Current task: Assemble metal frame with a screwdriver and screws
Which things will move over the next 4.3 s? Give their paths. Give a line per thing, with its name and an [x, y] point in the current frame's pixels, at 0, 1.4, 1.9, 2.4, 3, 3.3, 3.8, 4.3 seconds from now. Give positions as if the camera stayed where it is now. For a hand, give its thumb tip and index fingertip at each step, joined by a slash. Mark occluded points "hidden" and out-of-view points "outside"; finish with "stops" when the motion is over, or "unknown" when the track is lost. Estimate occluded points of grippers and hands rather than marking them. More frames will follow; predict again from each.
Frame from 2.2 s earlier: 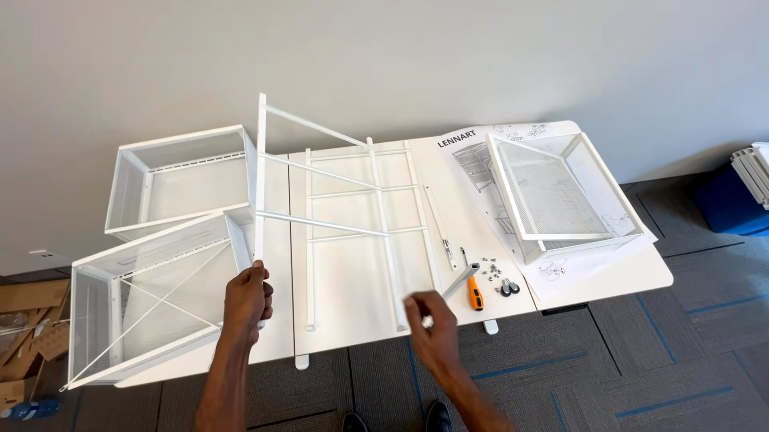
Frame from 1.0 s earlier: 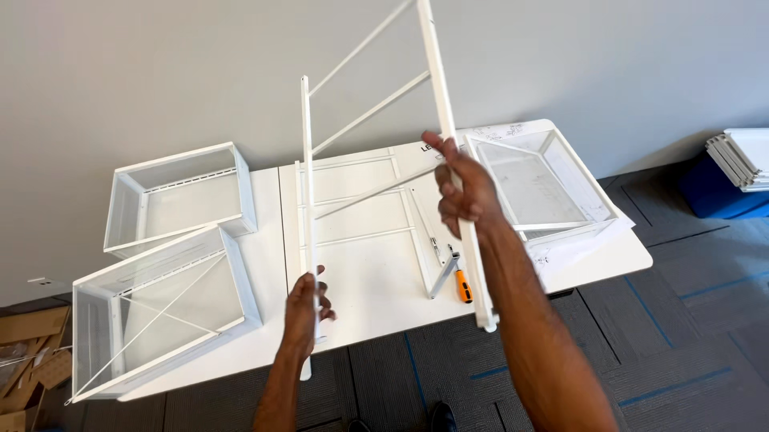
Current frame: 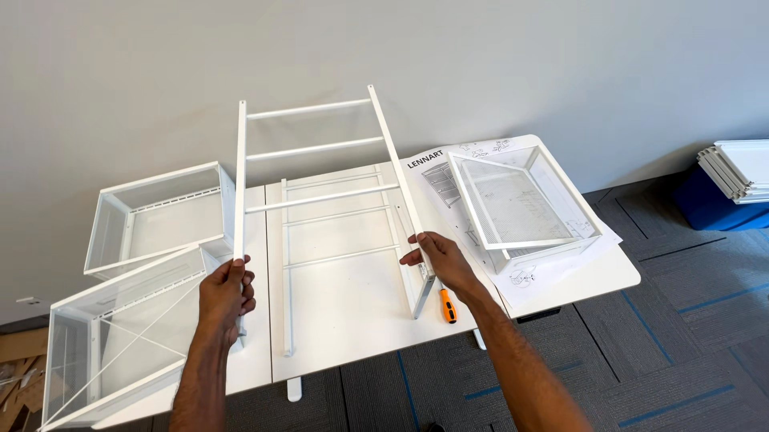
orange-handled screwdriver: [445, 299] [445, 299] [445, 299] [445, 299] [456, 297] [462, 300] [484, 317] [499, 333]
left hand: [237, 260]/[251, 259] [395, 246]/[386, 235] [428, 230]/[424, 234] [417, 232]/[423, 235] [396, 239]/[401, 236] [405, 316]/[421, 337] [452, 309]/[450, 300] [431, 333]/[431, 332]
right hand: [420, 233]/[408, 242] [418, 236]/[410, 246] [433, 233]/[420, 252] [436, 303]/[452, 294] [455, 313]/[462, 308] [462, 318]/[468, 312] [484, 335]/[492, 330] [497, 351]/[504, 347]

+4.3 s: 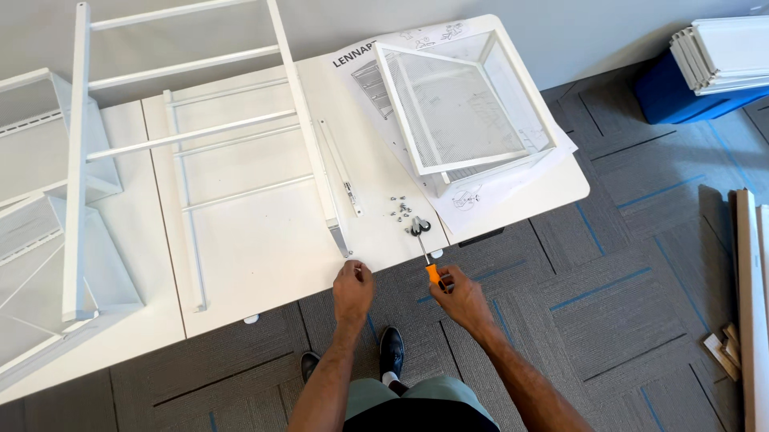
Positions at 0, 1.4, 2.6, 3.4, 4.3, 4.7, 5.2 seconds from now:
orange-handled screwdriver: [430, 265] [407, 293] [343, 314] [339, 310] [354, 303] [366, 306] [360, 297]
small silver screw: [358, 268] [372, 271] [302, 280] [302, 270] [321, 256] [342, 253] [337, 243]
left hand: [360, 269]/[361, 267] [357, 263]/[368, 262] [282, 276]/[303, 278] [295, 273]/[310, 263] [312, 277]/[317, 233] [298, 154]/[323, 165] [325, 166]/[323, 165]
right hand: [426, 286]/[436, 279] [413, 304]/[409, 284] [348, 328]/[349, 304] [345, 331]/[344, 307] [359, 323]/[354, 300] [368, 328]/[367, 300] [361, 320]/[369, 292]

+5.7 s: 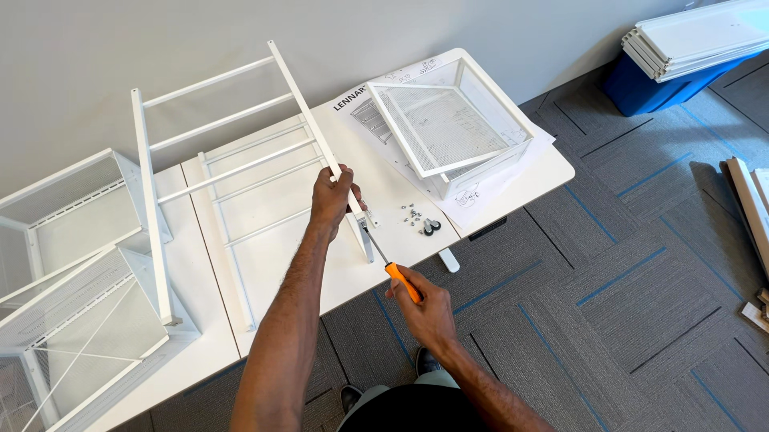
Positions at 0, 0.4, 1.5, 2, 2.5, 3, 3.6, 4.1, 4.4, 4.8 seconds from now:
left hand: [350, 170]/[348, 170] [350, 171]/[349, 171] [348, 166]/[339, 187] stops
right hand: [396, 285]/[395, 269] [394, 283]/[395, 266] [397, 277]/[405, 271] [398, 275]/[400, 275] [405, 264]/[386, 275] [403, 269]/[391, 280] [402, 260]/[391, 271] [392, 263]/[399, 248] [400, 254]/[385, 263] [390, 271]/[398, 255]

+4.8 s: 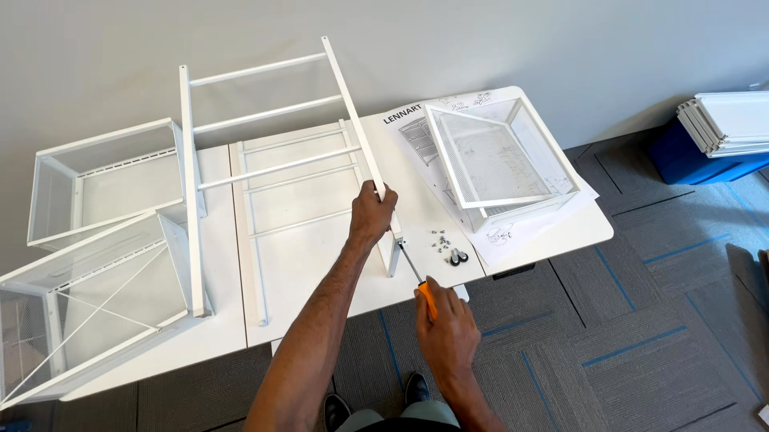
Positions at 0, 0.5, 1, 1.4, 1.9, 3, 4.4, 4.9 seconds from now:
right hand: [417, 297]/[427, 283] [422, 285]/[406, 290] [413, 288]/[421, 279] [418, 279]/[397, 289] [422, 281]/[402, 290] [404, 294]/[413, 288] [420, 275]/[405, 287] [411, 282]/[421, 272]

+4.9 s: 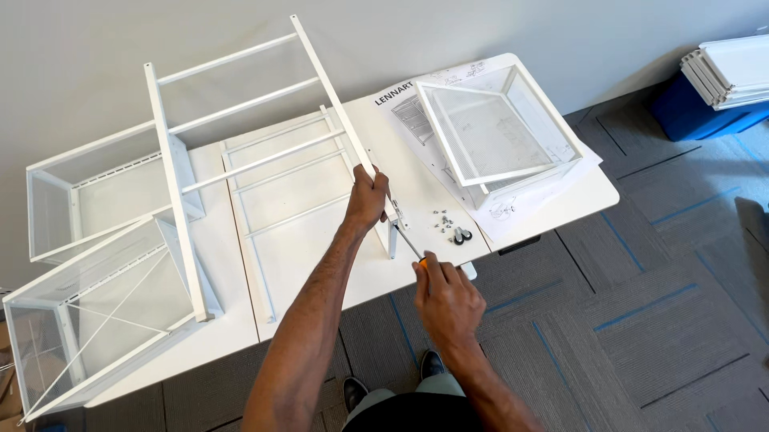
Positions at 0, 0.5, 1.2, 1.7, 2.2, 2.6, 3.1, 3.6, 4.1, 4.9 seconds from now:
orange-handled screwdriver: [423, 262] [423, 265] [420, 264] [422, 266] [418, 269] [423, 264] [422, 260] [444, 297] [490, 297] [513, 277]
left hand: [381, 174]/[379, 174] [380, 177]/[378, 175] [378, 176]/[377, 175] [378, 174]/[377, 174] [380, 173]/[377, 173] [381, 178]/[380, 175] [380, 177]/[379, 175] [384, 171]/[383, 178] [427, 280]/[428, 294] [434, 237]/[433, 230]
right hand: [417, 264]/[426, 253] [427, 257]/[416, 267] [415, 265]/[424, 255] [423, 257]/[413, 264] [412, 266]/[410, 266] [422, 262]/[422, 269] [422, 257]/[412, 272] [443, 297]/[433, 305] [494, 284]/[475, 300] [514, 267]/[508, 289]

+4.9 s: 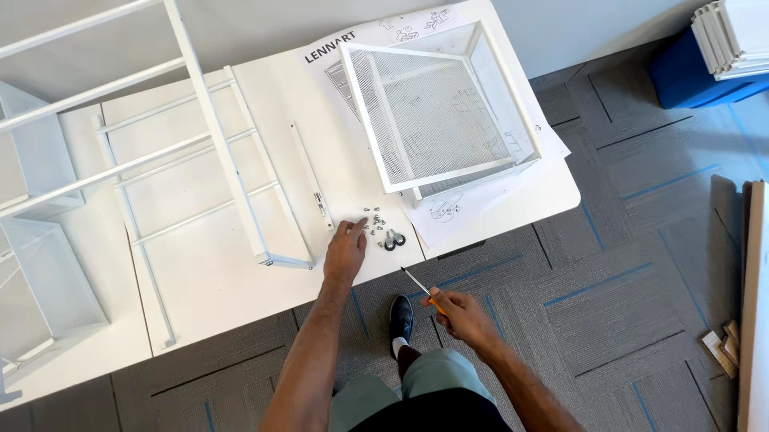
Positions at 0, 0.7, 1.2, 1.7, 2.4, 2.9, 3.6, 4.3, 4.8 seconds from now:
orange-handled screwdriver: [433, 298] [285, 430] outside outside [440, 306] [445, 286] [351, 340] [165, 410] [169, 348]
short flat white metal bar: [312, 176] [312, 176] [312, 176] [312, 176] [312, 176] [302, 173] [302, 359] outside [148, 364]
small silver screw: hidden [257, 389] outside [275, 421] [421, 269] [423, 252] [350, 286] [129, 365] [138, 309]
left hand: [362, 232]/[363, 223] [255, 392]/[260, 377] outside [267, 398]/[271, 386] [366, 243]/[369, 230] [322, 212]/[314, 205] [297, 395]/[317, 379] outside/[162, 431] [164, 376]/[171, 359]
right hand: [434, 288]/[427, 309] outside/[290, 421] outside outside [443, 300]/[425, 308] [450, 282]/[431, 291] [343, 344]/[341, 342] outside/[150, 411] [144, 370]/[149, 357]

